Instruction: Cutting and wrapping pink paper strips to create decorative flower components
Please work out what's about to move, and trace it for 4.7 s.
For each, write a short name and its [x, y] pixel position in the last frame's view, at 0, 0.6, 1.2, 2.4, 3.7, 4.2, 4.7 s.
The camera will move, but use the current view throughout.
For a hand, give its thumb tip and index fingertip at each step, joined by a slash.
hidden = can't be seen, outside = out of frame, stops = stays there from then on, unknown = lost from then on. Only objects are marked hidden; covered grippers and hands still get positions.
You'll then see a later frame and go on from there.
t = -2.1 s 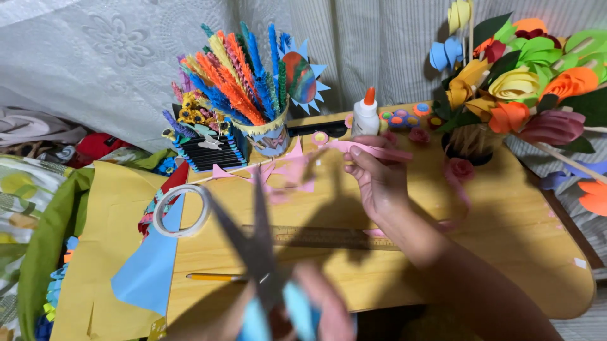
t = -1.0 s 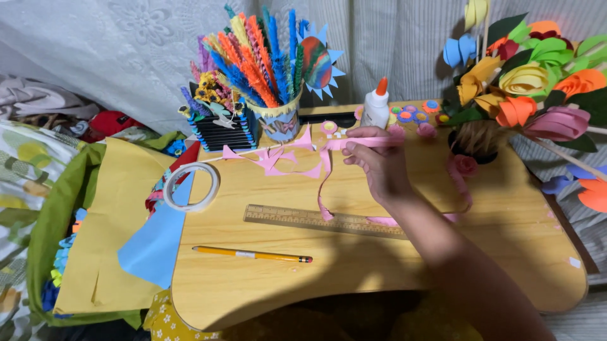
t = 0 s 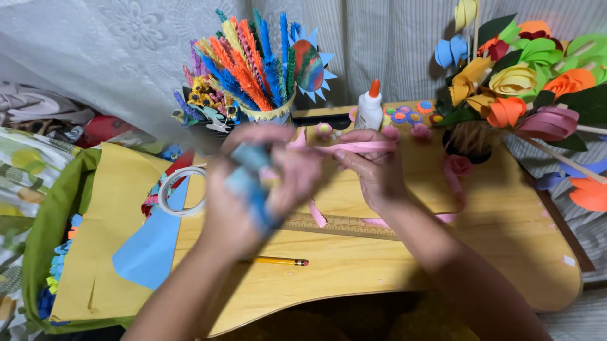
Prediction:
blue-handled scissors: [243, 178] [305, 134] [299, 133] [316, 176] [335, 172] [340, 164] [339, 164]
pink paper strip: [349, 147] [353, 149] [349, 150] [376, 141] [379, 132] [377, 141] [377, 142]
left hand: [309, 183]/[294, 141] [336, 157]/[324, 127] [327, 160]/[317, 133] [334, 205]/[313, 180] [330, 205]/[337, 180] [339, 196]/[338, 175] [336, 197]/[338, 173]
right hand: [337, 154]/[343, 139] [333, 154]/[339, 146] [337, 153]/[335, 148] [360, 138]/[360, 133] [371, 132]/[376, 124] [360, 140]/[363, 131] [359, 138]/[363, 131]

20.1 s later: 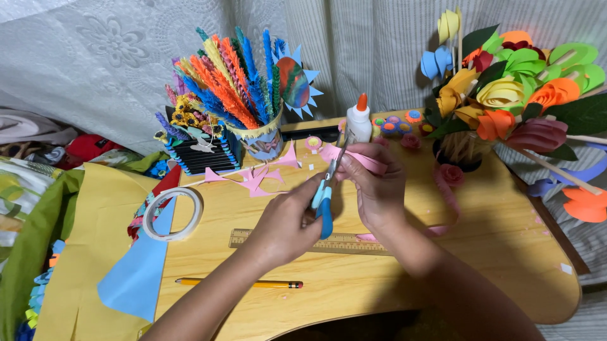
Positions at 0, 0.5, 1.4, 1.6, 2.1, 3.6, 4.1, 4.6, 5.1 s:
right hand: [343, 155]/[349, 145] [342, 155]/[348, 145] [343, 156]/[349, 145] [343, 156]/[349, 145] [348, 152]/[354, 152] [355, 155]/[360, 154] stops

